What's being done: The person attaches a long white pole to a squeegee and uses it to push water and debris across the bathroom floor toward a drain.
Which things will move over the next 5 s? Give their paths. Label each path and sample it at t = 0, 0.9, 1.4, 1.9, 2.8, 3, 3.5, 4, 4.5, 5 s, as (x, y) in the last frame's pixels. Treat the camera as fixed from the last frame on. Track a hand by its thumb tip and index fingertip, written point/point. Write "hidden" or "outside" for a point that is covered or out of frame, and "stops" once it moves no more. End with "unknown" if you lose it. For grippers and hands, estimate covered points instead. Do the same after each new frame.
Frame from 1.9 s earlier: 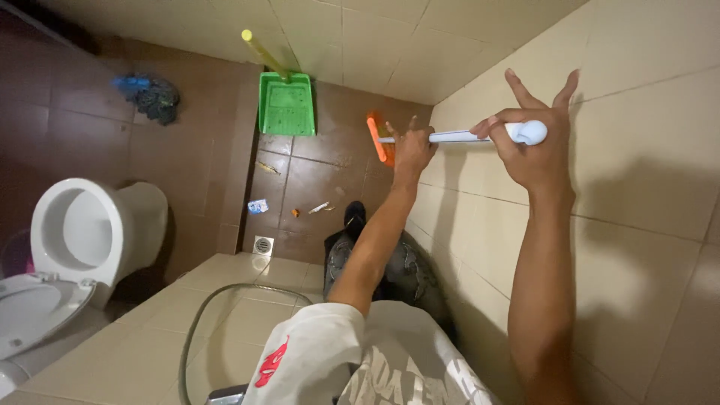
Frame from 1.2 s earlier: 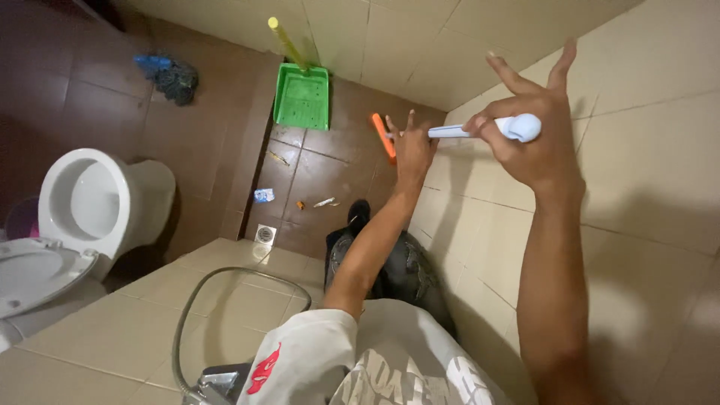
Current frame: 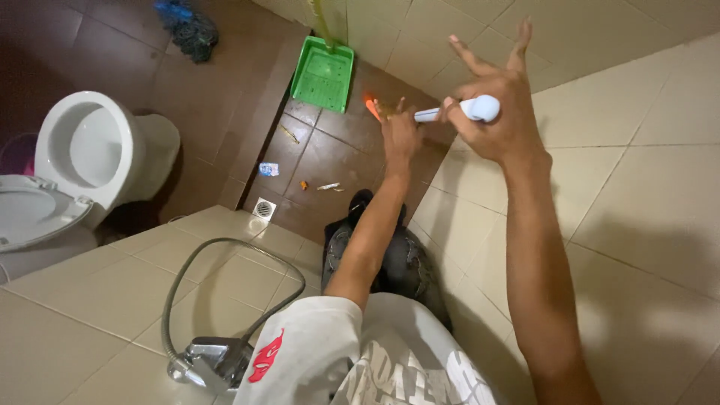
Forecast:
orange broom with long white pole: (421, 116) (446, 154) (499, 168) (492, 173) (437, 172) (411, 170) (396, 173) (458, 194) (479, 205) (458, 198)
left hand: (420, 127)/(414, 114) (449, 155)/(439, 152) (491, 170)/(493, 161) (483, 173)/(485, 170) (427, 172)/(432, 166) (398, 161)/(400, 168) (389, 169)/(392, 165) (458, 190)/(457, 187) (475, 200)/(469, 196) (455, 194)/(451, 191)
right hand: (448, 108)/(441, 118) (513, 146)/(495, 156) (580, 158)/(551, 174) (574, 162)/(545, 177) (517, 173)/(495, 182) (489, 171)/(469, 183) (458, 174)/(443, 181) (528, 203)/(501, 214) (571, 220)/(539, 226) (527, 209)/(504, 217)

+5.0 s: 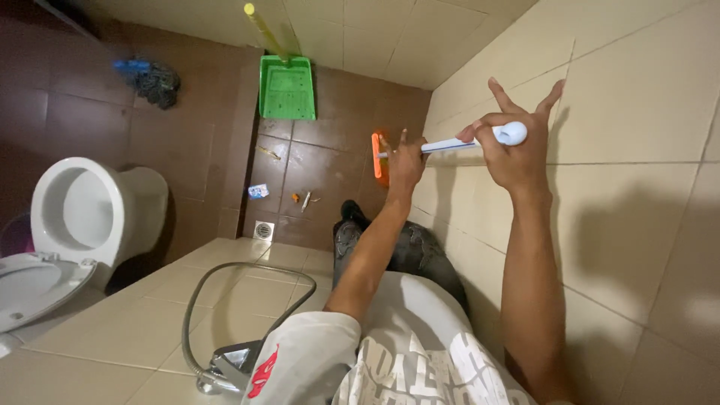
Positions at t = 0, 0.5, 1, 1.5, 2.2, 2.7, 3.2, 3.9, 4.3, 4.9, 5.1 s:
orange broom with long white pole: (428, 147) (408, 152) (372, 157) (364, 160) (298, 185) (275, 196) (286, 192) (291, 196) (280, 197) (279, 176) (284, 147)
left hand: (430, 152)/(426, 151) (409, 155)/(409, 151) (363, 161)/(367, 161) (370, 166)/(367, 159) (315, 181)/(312, 172) (292, 194)/(287, 189) (297, 195)/(291, 190) (295, 198)/(292, 194) (296, 198)/(287, 193) (291, 181)/(295, 177) (292, 151)/(292, 148)
right hand: (477, 123)/(461, 139) (475, 133)/(456, 146) (441, 141)/(427, 156) (428, 145)/(412, 155) (351, 149)/(338, 156) (293, 135)/(291, 154) (291, 141)/(294, 157) (289, 162)/(296, 175) (275, 165)/(283, 176) (273, 139)/(281, 149) (280, 99)/(287, 113)

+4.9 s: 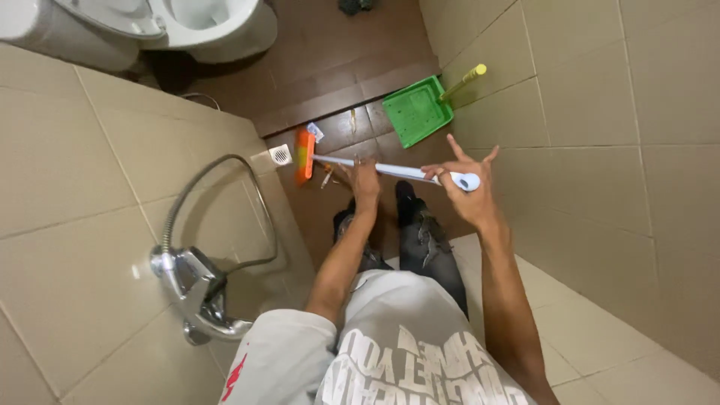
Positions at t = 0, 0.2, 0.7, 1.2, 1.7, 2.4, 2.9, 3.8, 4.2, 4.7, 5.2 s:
orange broom with long white pole: (381, 168) (411, 160) (440, 159) (384, 183) (366, 190) (391, 187) (392, 200) (408, 178) (433, 141) (438, 144) (427, 193)
left hand: (371, 168)/(375, 167) (399, 156)/(399, 153) (421, 154)/(420, 147) (369, 176)/(371, 173) (356, 179)/(358, 177) (384, 178)/(388, 171) (384, 191)/(381, 176) (402, 178)/(396, 167) (419, 144)/(412, 129) (423, 146)/(415, 136) (415, 186)/(406, 180)
right hand: (435, 171)/(426, 178) (475, 162)/(462, 169) (527, 153)/(510, 166) (448, 187)/(438, 193) (415, 207)/(407, 211) (444, 208)/(434, 214) (460, 206)/(449, 214) (466, 166)/(458, 178) (502, 121)/(495, 137) (520, 109)/(507, 123) (491, 172)/(486, 180)

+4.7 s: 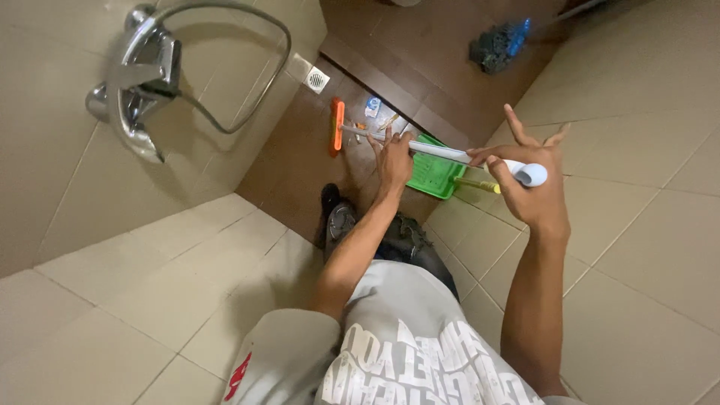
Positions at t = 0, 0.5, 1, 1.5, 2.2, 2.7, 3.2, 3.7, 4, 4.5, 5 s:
orange broom with long white pole: (416, 146) (371, 171) (301, 207) (271, 227) (249, 241) (263, 238) (262, 244) (269, 247) (269, 247) (257, 246) (266, 241)
left hand: (406, 150)/(410, 136) (370, 170)/(369, 159) (304, 200)/(308, 186) (297, 211)/(289, 212) (265, 228)/(263, 217) (277, 223)/(279, 218) (279, 229)/(275, 220) (281, 228)/(283, 224) (297, 230)/(284, 223) (271, 227)/(268, 220) (276, 221)/(270, 213)
right hand: (489, 160)/(471, 163) (425, 181)/(416, 188) (324, 218)/(321, 220) (274, 250)/(272, 249) (250, 260)/(253, 260) (276, 256)/(274, 254) (268, 271)/(267, 265) (276, 272)/(275, 271) (284, 268)/(281, 264) (259, 272)/(255, 265) (277, 269)/(272, 262)

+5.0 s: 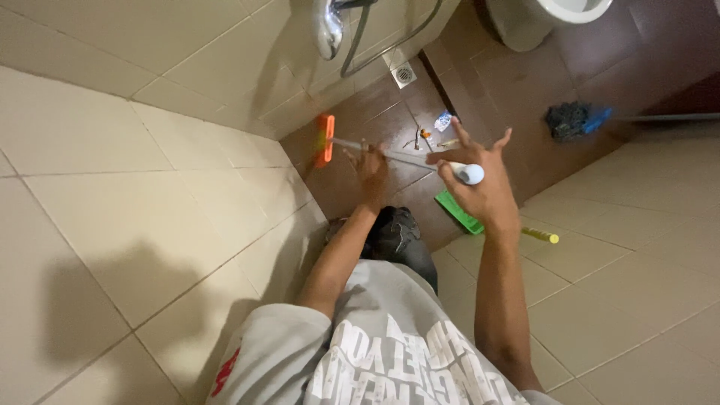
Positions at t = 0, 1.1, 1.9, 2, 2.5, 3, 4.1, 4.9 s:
orange broom with long white pole: (391, 155) (379, 152) (422, 145) (434, 141) (478, 139) (455, 148) (435, 132) (384, 154)
left hand: (381, 151)/(378, 140) (371, 157)/(368, 145) (408, 148)/(406, 138) (413, 144)/(415, 132) (446, 141)/(450, 130) (426, 147)/(428, 150) (413, 135)/(409, 128) (389, 159)/(372, 151)
right hand: (446, 170)/(434, 164) (438, 152)/(424, 149) (489, 147)/(472, 147) (503, 145)/(488, 140) (578, 140)/(556, 140) (542, 155)/(525, 150) (514, 125)/(491, 128) (447, 155)/(430, 154)

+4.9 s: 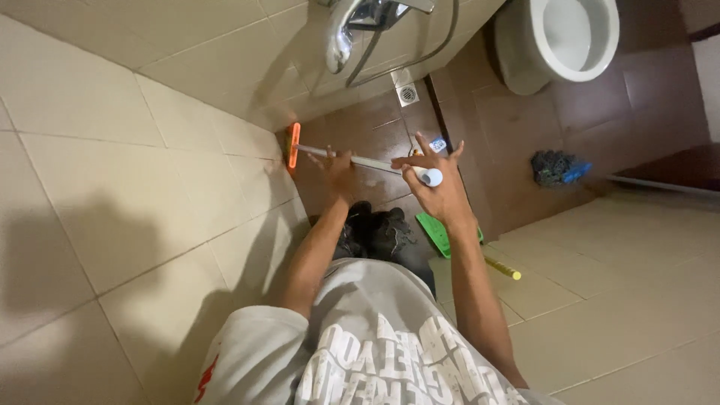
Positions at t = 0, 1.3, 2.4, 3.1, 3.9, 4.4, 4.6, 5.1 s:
orange broom with long white pole: (358, 160) (388, 165) (368, 166) (371, 167) (412, 160) stops
left hand: (365, 165)/(351, 155) (380, 165)/(387, 152) (364, 166)/(364, 161) (372, 167)/(367, 159) (401, 161)/(409, 154) (403, 155)/(407, 153) (405, 154)/(410, 151) (394, 159)/(403, 151)
right hand: (405, 170)/(393, 166) (431, 191)/(422, 182) (403, 184)/(391, 180) (406, 182)/(398, 178) (444, 185)/(435, 181) (445, 179)/(438, 176) (447, 176)/(439, 172) (475, 178)/(462, 172)

